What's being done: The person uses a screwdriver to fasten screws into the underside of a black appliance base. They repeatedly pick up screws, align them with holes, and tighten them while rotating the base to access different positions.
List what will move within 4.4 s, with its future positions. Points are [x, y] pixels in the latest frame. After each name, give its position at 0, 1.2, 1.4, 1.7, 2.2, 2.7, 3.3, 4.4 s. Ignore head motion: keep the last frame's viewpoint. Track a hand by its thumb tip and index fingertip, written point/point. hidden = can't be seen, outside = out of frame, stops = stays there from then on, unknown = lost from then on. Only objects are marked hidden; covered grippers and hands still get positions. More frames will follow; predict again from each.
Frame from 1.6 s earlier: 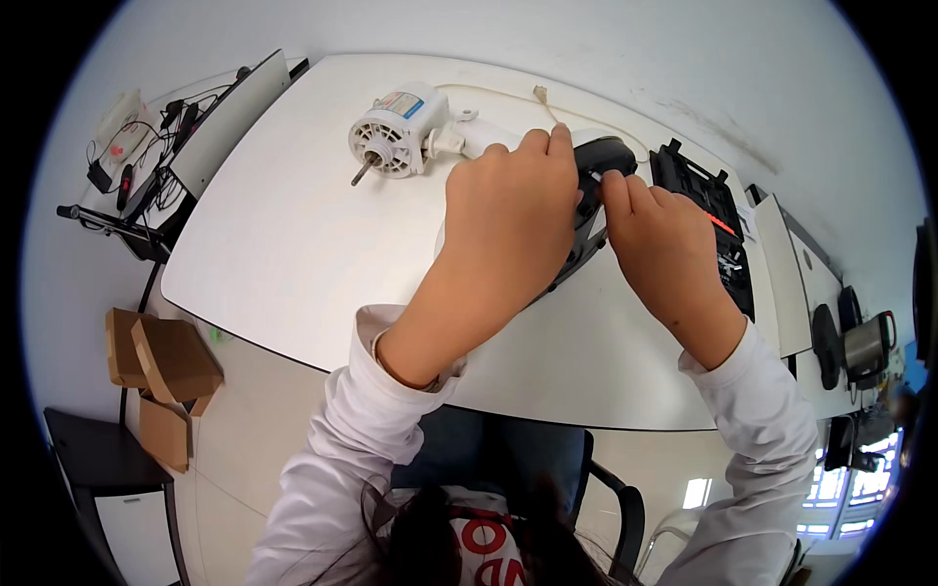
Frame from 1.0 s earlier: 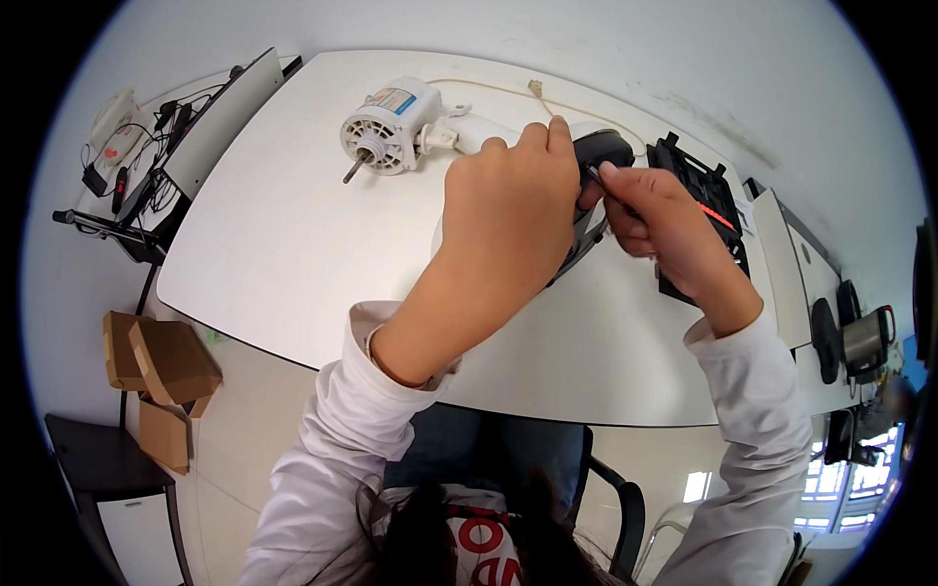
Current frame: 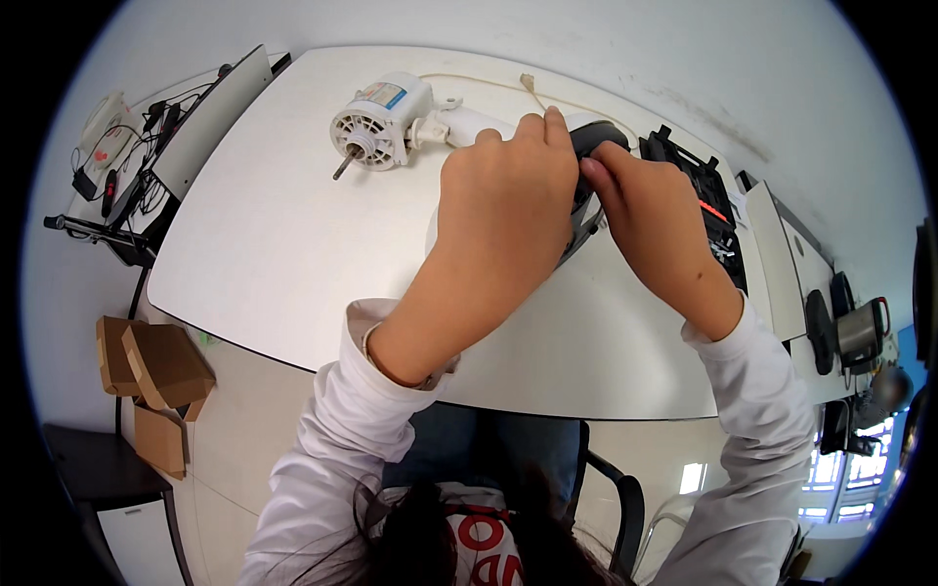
white fan body with black base: [580, 202] [525, 177] [529, 173] [528, 172] [537, 165] [554, 156] [549, 140] [530, 195]
small metal screwdriver: hidden [538, 203] [527, 195] [517, 181] [521, 172] [519, 170] [517, 169] [611, 142]
left hand: [548, 183]/[550, 122] [480, 194]/[462, 121] [478, 192]/[464, 119] [476, 193]/[461, 119] [490, 190]/[474, 121] [496, 191]/[495, 116] [488, 186]/[493, 114] [481, 188]/[469, 114]
right hand: [587, 171]/[607, 186] [530, 217]/[553, 208] [527, 219]/[547, 208] [528, 222]/[546, 206] [533, 212]/[549, 193] [534, 220]/[544, 209] [518, 184]/[520, 219] [617, 150]/[606, 138]

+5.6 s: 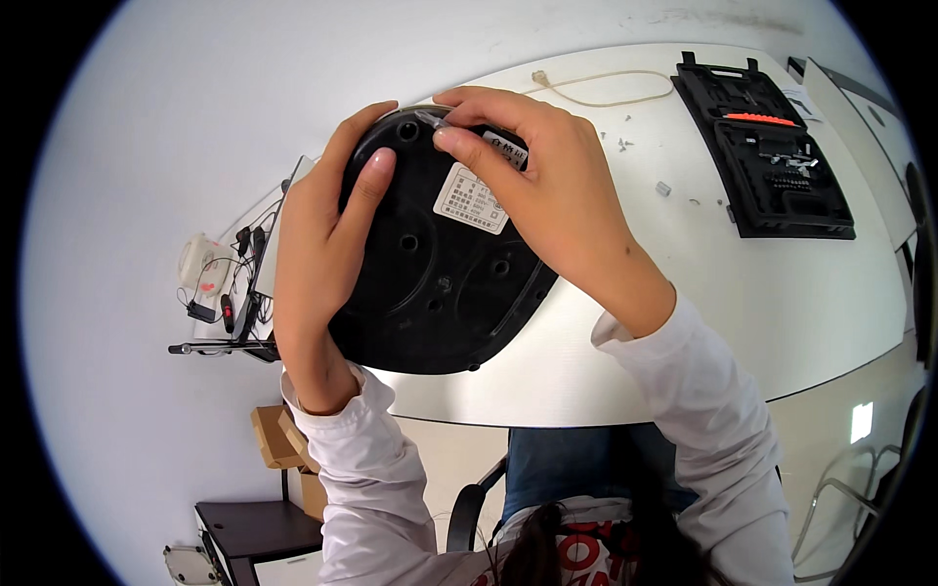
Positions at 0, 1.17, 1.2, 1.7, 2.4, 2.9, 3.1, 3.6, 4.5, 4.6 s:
white fan body with black base: [432, 246] [433, 243] [436, 246] [480, 272] [477, 272] [482, 279] stops
small metal screwdriver: [437, 123] [502, 150] [505, 153] [702, 106] [659, 121] [615, 138] [586, 182] [611, 194] hidden hidden
small silver screw: hidden hidden hidden hidden hidden [575, 141] [574, 155] [569, 199] [524, 199] [518, 197]
left hand: [387, 150]/[389, 113] [425, 177]/[415, 119] [429, 175]/[420, 119] [472, 216]/[479, 159] [480, 222]/[483, 165] [483, 224]/[481, 166] [487, 219]/[485, 160] stops
right hand: [447, 139]/[453, 120] [504, 164]/[492, 144] [507, 165]/[495, 144] [698, 90]/[681, 82] [621, 138]/[626, 136] [595, 152]/[583, 141] [584, 190]/[552, 170] [577, 209]/[566, 188] [540, 211]/[545, 193] [531, 210]/[536, 192]

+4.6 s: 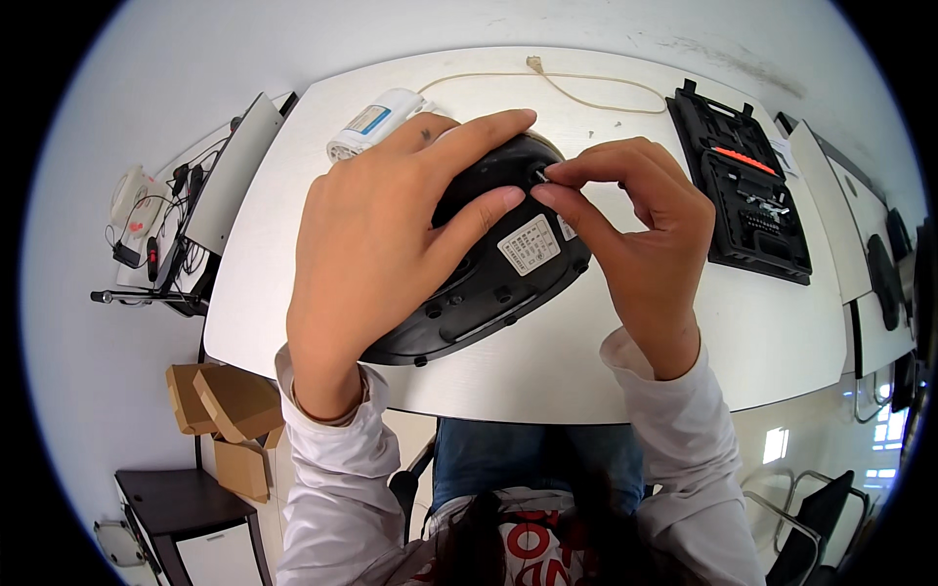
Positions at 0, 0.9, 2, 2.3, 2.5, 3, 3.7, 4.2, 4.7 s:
small metal screwdriver: hidden [604, 139] [605, 229] [591, 203] [586, 199] [594, 206] [564, 176] [570, 185] [573, 196]
left hand: [504, 195]/[512, 125] [504, 194]/[517, 122] [503, 194]/[517, 123] [502, 196]/[516, 123] [502, 195]/[517, 123] [506, 193]/[503, 113] [512, 190]/[488, 125] stops
right hand: [550, 194]/[564, 175] [537, 189]/[559, 161] [585, 229]/[604, 205] [572, 200]/[600, 202] [560, 196]/[594, 197] [560, 192]/[589, 202] [584, 218]/[585, 181] [572, 203]/[589, 197] [570, 205]/[592, 202]

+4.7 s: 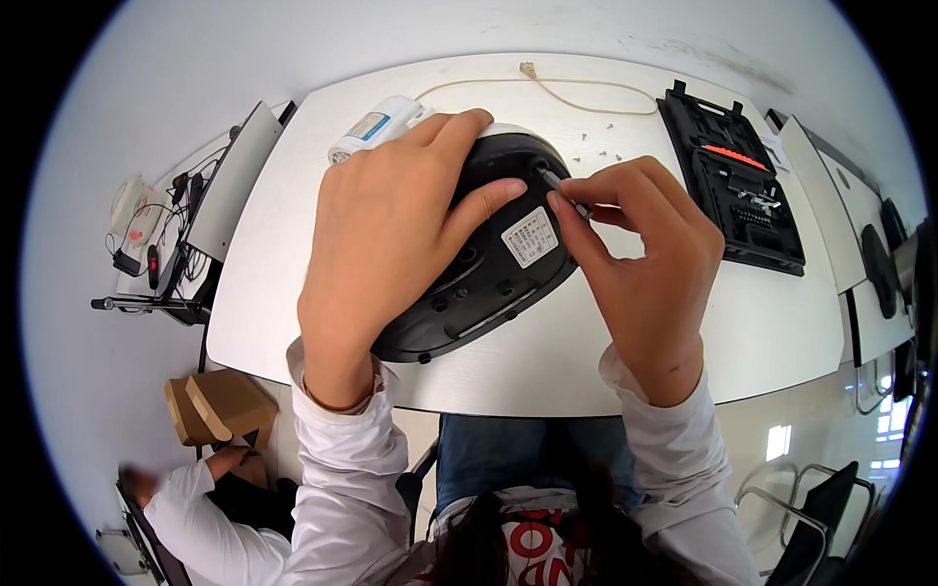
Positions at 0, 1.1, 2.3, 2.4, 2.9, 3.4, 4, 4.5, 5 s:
white fan body with black base: [478, 255] [485, 256] [496, 259] [498, 256] [448, 237] [453, 238] stops
small metal screwdriver: [564, 192] [577, 189] [587, 179] [573, 168] [582, 171] [591, 174] [593, 174] [577, 163] [583, 167]
left hand: [505, 183]/[478, 129] [520, 180]/[492, 130] [535, 171]/[502, 134] [533, 173]/[500, 135] [540, 176]/[514, 136] [549, 174]/[516, 144] [550, 182]/[520, 145] [550, 174]/[523, 140] [544, 183]/[526, 144]
right hand: [562, 200]/[581, 197] [565, 189]/[590, 199] [575, 178]/[599, 193] [565, 171]/[600, 200] [568, 152]/[601, 204] [572, 165]/[599, 181] [591, 182]/[613, 189] [581, 165]/[605, 194] [594, 182]/[609, 184]

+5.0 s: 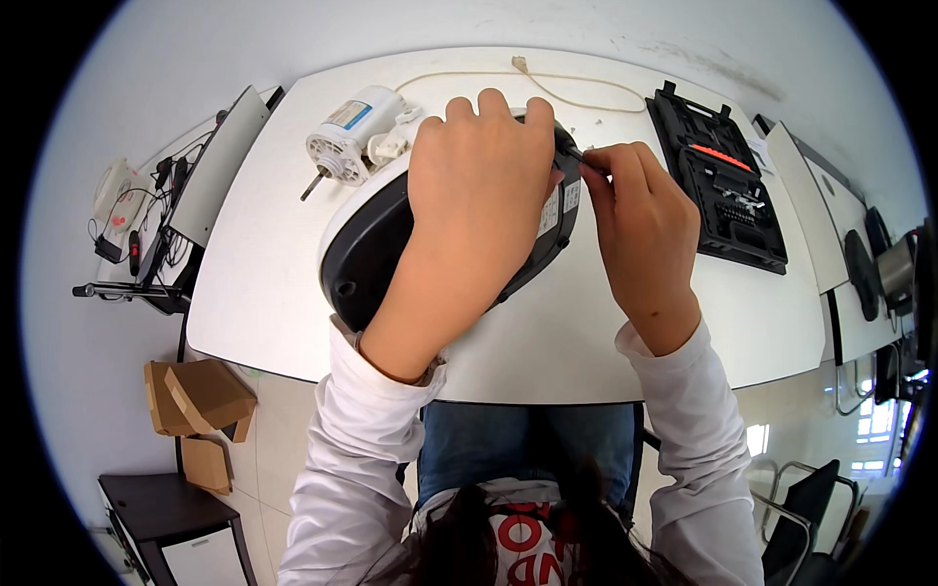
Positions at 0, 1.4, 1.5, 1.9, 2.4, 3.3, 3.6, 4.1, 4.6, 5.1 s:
white fan body with black base: [450, 223] [451, 221] [450, 221] [451, 222] [449, 221] [447, 221] [449, 220] [451, 220] [451, 221] [488, 236]
small metal screwdriver: [579, 155] [570, 152] [564, 148] [566, 150] [569, 153] [571, 153] [559, 141] [564, 141] [559, 146] [555, 152]
left hand: [539, 169]/[525, 129] [531, 162]/[519, 117] [531, 163]/[520, 117] [529, 165]/[520, 120] [523, 164]/[515, 115] [531, 163]/[514, 122] [534, 162]/[517, 123] [539, 162]/[518, 120] [533, 163]/[515, 122] [523, 159]/[522, 108]
right hand: [589, 170]/[603, 173] [567, 172]/[588, 177] [577, 176]/[587, 177] [558, 175]/[578, 183] [569, 169]/[598, 167] [571, 167]/[602, 167] [582, 169]/[593, 169] [561, 140]/[568, 184] [566, 154]/[588, 165] [555, 143]/[558, 158]

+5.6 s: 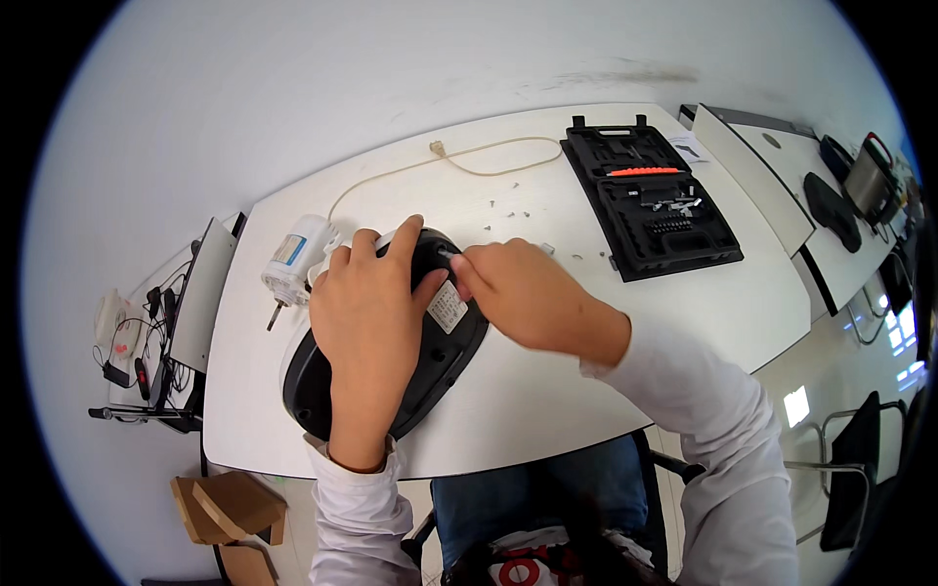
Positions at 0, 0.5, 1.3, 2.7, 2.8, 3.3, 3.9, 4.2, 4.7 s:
white fan body with black base: [410, 334] [406, 333] [407, 329] [266, 349] [264, 359] [280, 362] [275, 382] [272, 384] [270, 391]
small metal screwdriver: [447, 255] [575, 198] hidden hidden hidden [394, 295] [364, 279] [347, 269] [310, 271]
cream power cord with plug: [501, 142] [501, 142] [501, 142] [501, 142] [501, 142] [501, 142] [445, 155] [447, 156] [476, 151]
left hand: [425, 274]/[411, 224] [432, 272]/[408, 224] [429, 275]/[403, 228] [182, 340]/[176, 306] [184, 366]/[176, 332] [214, 383]/[201, 350] [238, 366]/[219, 334] [237, 369]/[218, 335] [252, 372]/[214, 339]
right hand: [454, 256]/[473, 293] [562, 186]/[567, 193] [498, 204]/[501, 199] [364, 301]/[374, 295] [357, 307]/[368, 301] [353, 308]/[361, 298] [357, 286]/[365, 281] [283, 285]/[296, 277] [260, 310]/[271, 292]

